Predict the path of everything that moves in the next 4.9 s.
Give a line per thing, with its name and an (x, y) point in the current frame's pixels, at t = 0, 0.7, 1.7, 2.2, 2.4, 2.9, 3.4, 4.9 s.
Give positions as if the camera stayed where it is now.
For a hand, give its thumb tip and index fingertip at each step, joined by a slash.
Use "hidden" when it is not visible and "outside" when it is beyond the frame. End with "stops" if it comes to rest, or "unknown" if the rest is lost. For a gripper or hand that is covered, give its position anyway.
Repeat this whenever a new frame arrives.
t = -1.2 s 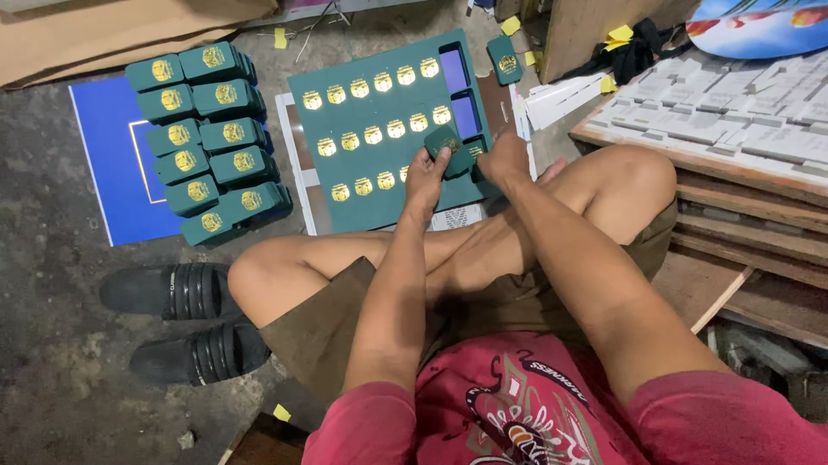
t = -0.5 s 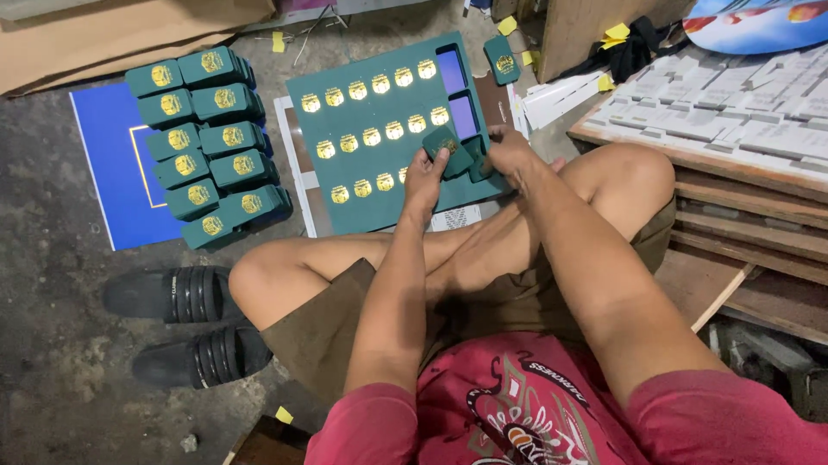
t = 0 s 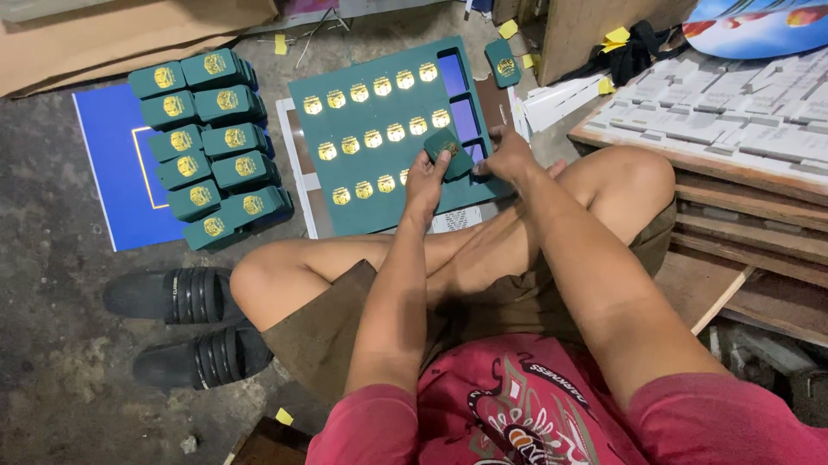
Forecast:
stack of green cards with gold emblem: (446, 150) (446, 151) (458, 153) (429, 189) (437, 195) (468, 202) (427, 212) (442, 205)
left hand: (449, 151)/(440, 144) (447, 151)/(440, 143) (460, 151)/(456, 153) (441, 170)/(402, 173) (439, 171)/(415, 170) (459, 227)/(440, 164) (402, 187)/(410, 195) (418, 206)/(418, 186)
right hand: (481, 164)/(488, 135) (476, 169)/(480, 158) (480, 162)/(476, 141) (443, 205)/(447, 165) (446, 205)/(449, 164) (467, 213)/(473, 146) (452, 229)/(443, 186) (454, 210)/(453, 213)

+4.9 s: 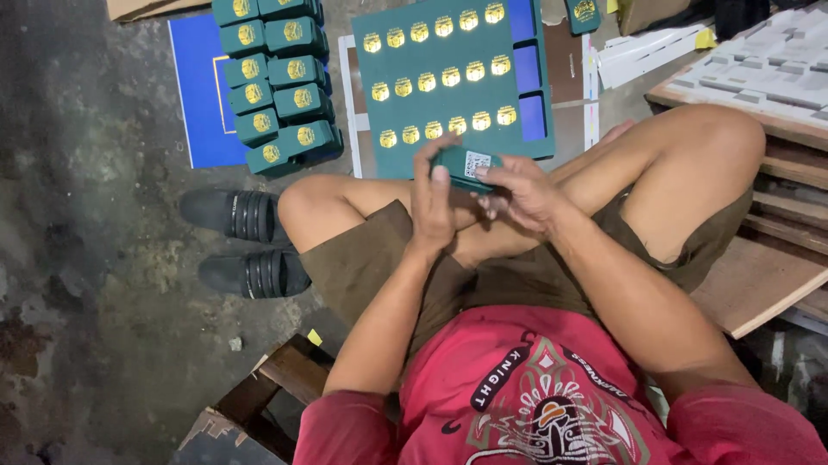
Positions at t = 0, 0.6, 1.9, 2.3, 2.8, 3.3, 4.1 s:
stack of green cards with gold emblem: (466, 168) (456, 181) (463, 200) (461, 187) (420, 190) (248, 182) (270, 171)
left hand: (436, 167)/(441, 145) (435, 154)/(435, 155) (450, 167)/(462, 179) (447, 168)/(452, 179) (407, 191)/(394, 173) (241, 196)/(227, 183) (254, 181)/(250, 179)
right hand: (480, 174)/(479, 178) (476, 189)/(468, 174) (502, 179)/(493, 182) (480, 196)/(470, 177) (427, 213)/(424, 189) (384, 213)/(356, 177) (416, 201)/(399, 168)

